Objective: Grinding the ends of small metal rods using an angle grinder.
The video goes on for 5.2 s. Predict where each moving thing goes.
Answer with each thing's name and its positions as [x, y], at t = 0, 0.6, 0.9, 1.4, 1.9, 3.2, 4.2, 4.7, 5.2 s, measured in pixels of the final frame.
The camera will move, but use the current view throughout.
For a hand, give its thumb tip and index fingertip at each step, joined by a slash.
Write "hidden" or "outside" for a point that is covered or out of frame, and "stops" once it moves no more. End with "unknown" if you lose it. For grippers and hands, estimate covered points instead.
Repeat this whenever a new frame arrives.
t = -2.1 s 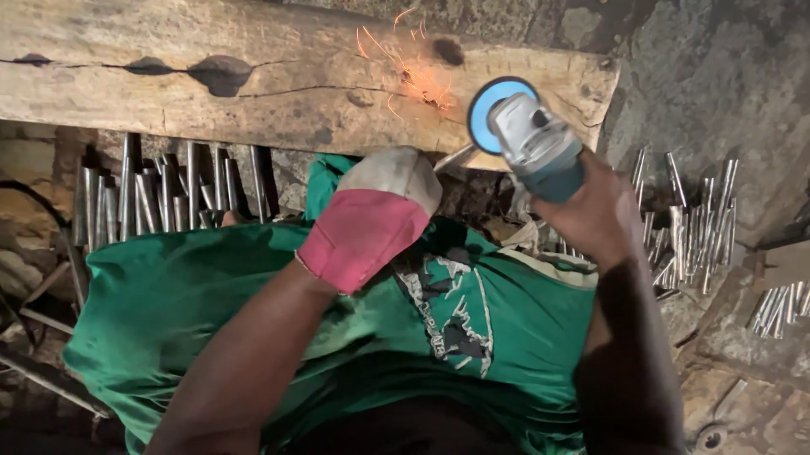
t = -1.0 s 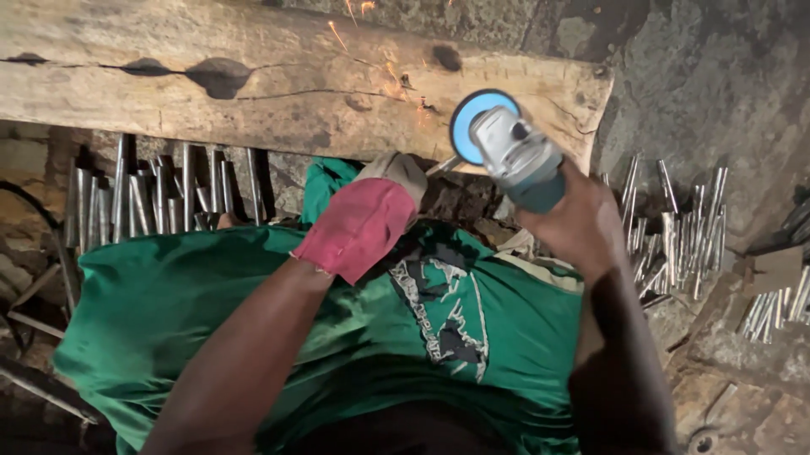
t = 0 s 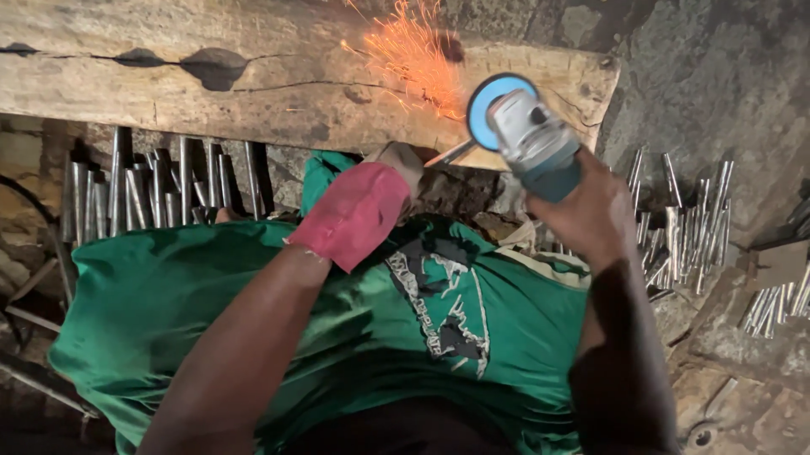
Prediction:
angle grinder with blue disc: [533, 139] [536, 136] [511, 155] [514, 148] [515, 136] [532, 126] [518, 118] [523, 111] [531, 117]
small metal rod: [440, 158] [439, 157] [431, 160] [434, 159] [435, 158] [441, 138] [419, 149] stops
left hand: [400, 190]/[409, 188] [382, 182]/[395, 182] [342, 170]/[361, 148] [375, 191]/[387, 186] [383, 178]/[391, 185] [377, 204]/[383, 219] [348, 229]/[351, 242] stops
right hand: [528, 202]/[562, 151] [529, 195]/[557, 150] [519, 207]/[547, 157] [517, 197]/[543, 146] [514, 190]/[541, 145] [530, 184]/[563, 143] [516, 184]/[550, 145] [518, 176]/[555, 133] [534, 179]/[572, 131]

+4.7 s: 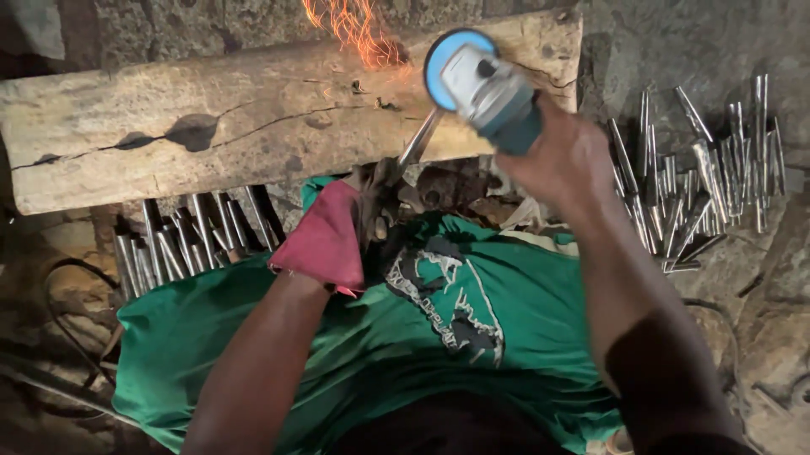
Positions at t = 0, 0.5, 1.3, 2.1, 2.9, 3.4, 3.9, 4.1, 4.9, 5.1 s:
angle grinder with blue disc: [491, 96] [499, 101] [482, 131] [520, 87] [514, 101] [499, 122] [539, 94] [529, 98] [512, 108] [515, 103]
small metal rod: [413, 144] [415, 148] [419, 158] [430, 150] [427, 148] [421, 154] [409, 149] [388, 141] [399, 142] [402, 143]
left hand: [366, 246]/[371, 258] [369, 247]/[373, 258] [374, 258]/[379, 270] [402, 203]/[409, 219] [405, 180]/[422, 194] [394, 175]/[412, 195] [387, 167]/[387, 169] [377, 158]/[364, 167] [367, 152]/[380, 144] [367, 160]/[381, 151]
right hand: [501, 162]/[533, 108] [515, 163]/[549, 103] [502, 184]/[535, 131] [527, 156]/[558, 107] [520, 168]/[544, 115] [517, 184]/[543, 130] [534, 152]/[571, 105] [531, 158]/[567, 110] [519, 167]/[549, 120] [519, 165]/[550, 117]

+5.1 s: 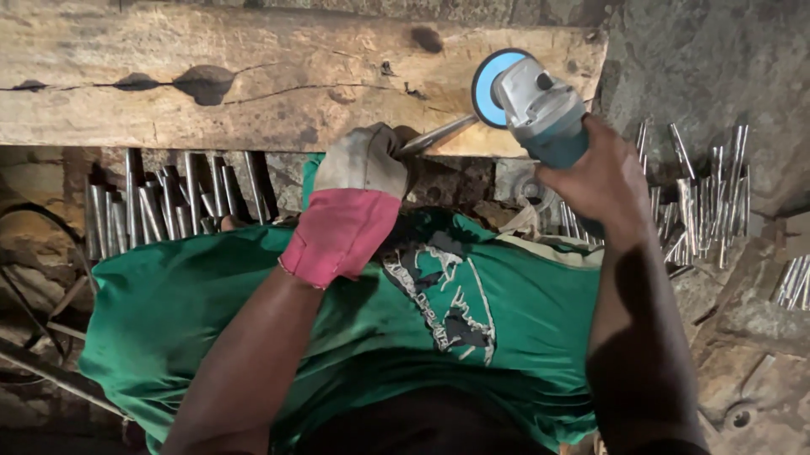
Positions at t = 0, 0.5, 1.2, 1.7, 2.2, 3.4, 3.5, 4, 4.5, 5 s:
angle grinder with blue disc: [542, 112] [550, 108] [548, 113] [561, 111] [558, 113] [540, 122] [545, 118] [553, 102] [564, 145] [559, 147]
small metal rod: [432, 136] [436, 133] [438, 135] [444, 133] [447, 136] [440, 142] [442, 142] [446, 138] [448, 141] [441, 138]
left hand: [393, 149]/[407, 141] [397, 149]/[407, 138] [402, 144]/[415, 135] [398, 160]/[404, 154] [411, 170]/[405, 160] [410, 171]/[404, 159] [409, 169]/[405, 158] [407, 164]/[403, 159] [404, 173]/[403, 164] [407, 169]/[406, 154]
right hand: [539, 174]/[572, 131] [544, 171]/[576, 128] [544, 175]/[574, 133] [555, 173]/[587, 126] [555, 175]/[584, 133] [538, 188]/[565, 141] [541, 185]/[568, 138] [543, 171]/[578, 125] [560, 204]/[589, 155] [556, 203]/[582, 153]

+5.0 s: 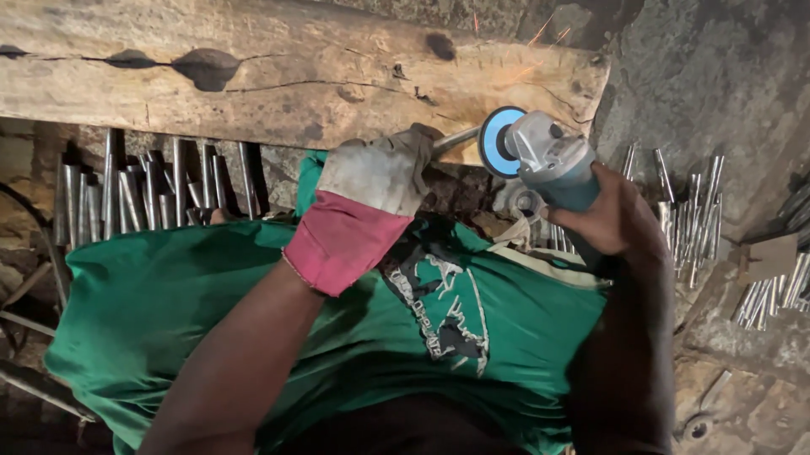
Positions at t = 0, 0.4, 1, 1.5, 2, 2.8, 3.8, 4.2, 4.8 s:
angle grinder with blue disc: [553, 162] [553, 162] [552, 164] [564, 147] [528, 129] [539, 138] [542, 159] [555, 129] [515, 134]
small metal rod: [452, 140] [446, 140] [451, 130] [451, 142] [452, 149] [441, 148] [454, 132] [447, 149] [436, 150]
left hand: [414, 167]/[414, 152] [410, 159]/[402, 165] [416, 152]/[416, 147] [414, 145]/[406, 151] [411, 163]/[402, 147] [403, 175]/[395, 174] [399, 184]/[403, 184] [406, 169]/[400, 164] [407, 177]/[409, 156]
right hand: [547, 216]/[573, 171] [546, 217]/[570, 172] [549, 219]/[572, 173] [553, 204]/[584, 165] [519, 185]/[552, 148] [537, 195]/[559, 157] [549, 214]/[571, 170] [545, 191]/[575, 151] [516, 195]/[542, 154]

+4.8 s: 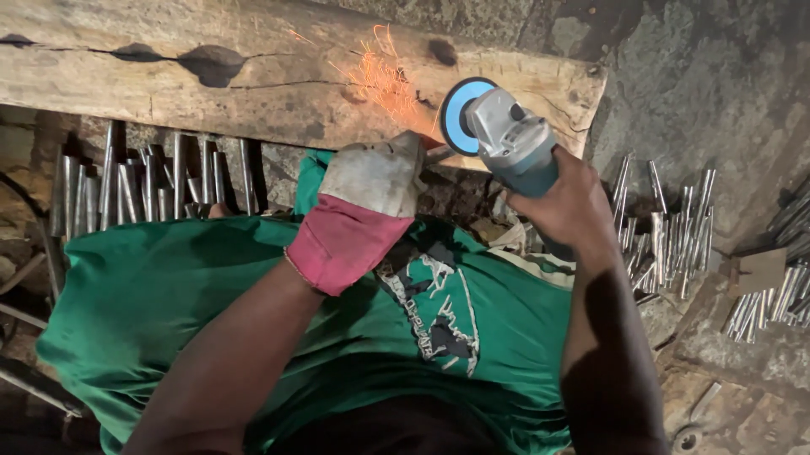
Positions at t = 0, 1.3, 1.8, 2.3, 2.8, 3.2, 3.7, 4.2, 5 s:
angle grinder with blue disc: [513, 142] [527, 169] [569, 134] [539, 116] [533, 126] [534, 137] [533, 135] [556, 127] [533, 137]
small metal rod: [437, 154] [445, 136] [432, 138] [430, 144] [426, 147] [428, 138] [443, 115] [447, 158] [444, 152]
left hand: [408, 179]/[410, 158] [403, 178]/[400, 170] [401, 186]/[394, 176] [387, 159]/[380, 158] [391, 157]/[383, 162] [389, 167]/[383, 165] [388, 184]/[386, 174] [401, 174]/[394, 171] [405, 169]/[394, 155]
right hand: [512, 200]/[538, 161] [533, 223]/[553, 173] [556, 189]/[590, 157] [529, 173]/[564, 137] [524, 184]/[553, 147] [533, 194]/[555, 155] [536, 191]/[563, 146] [544, 181]/[570, 144] [534, 194]/[555, 158]

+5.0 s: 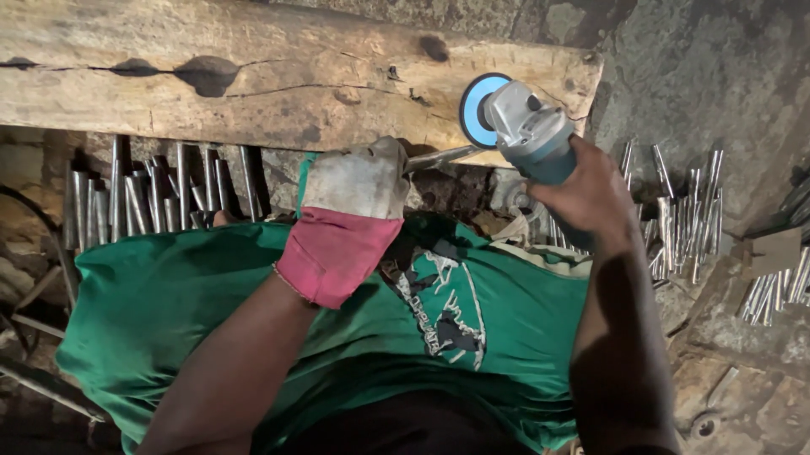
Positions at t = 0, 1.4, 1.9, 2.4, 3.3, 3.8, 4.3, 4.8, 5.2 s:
angle grinder with blue disc: [529, 134] [529, 131] [567, 108] [569, 112] [539, 128] [537, 129] [534, 131] [532, 129] [532, 137]
small metal rod: [435, 157] [433, 135] [387, 99] [298, 108] [422, 103] [445, 105] [441, 109] [442, 112] [449, 102]
left hand: [398, 176]/[386, 163] [417, 191]/[418, 193] [436, 152]/[431, 143] [293, 92]/[303, 72] [392, 133]/[389, 133] [411, 156]/[406, 148] [418, 129]/[412, 135] [410, 123]/[403, 129] [416, 104]/[403, 113]
right hand: [533, 192]/[553, 154] [537, 189]/[563, 139] [551, 165]/[577, 128] [551, 171]/[583, 135] [538, 186]/[568, 138] [534, 186]/[555, 142] [533, 187]/[551, 145] [533, 185]/[552, 144] [539, 190]/[558, 145]

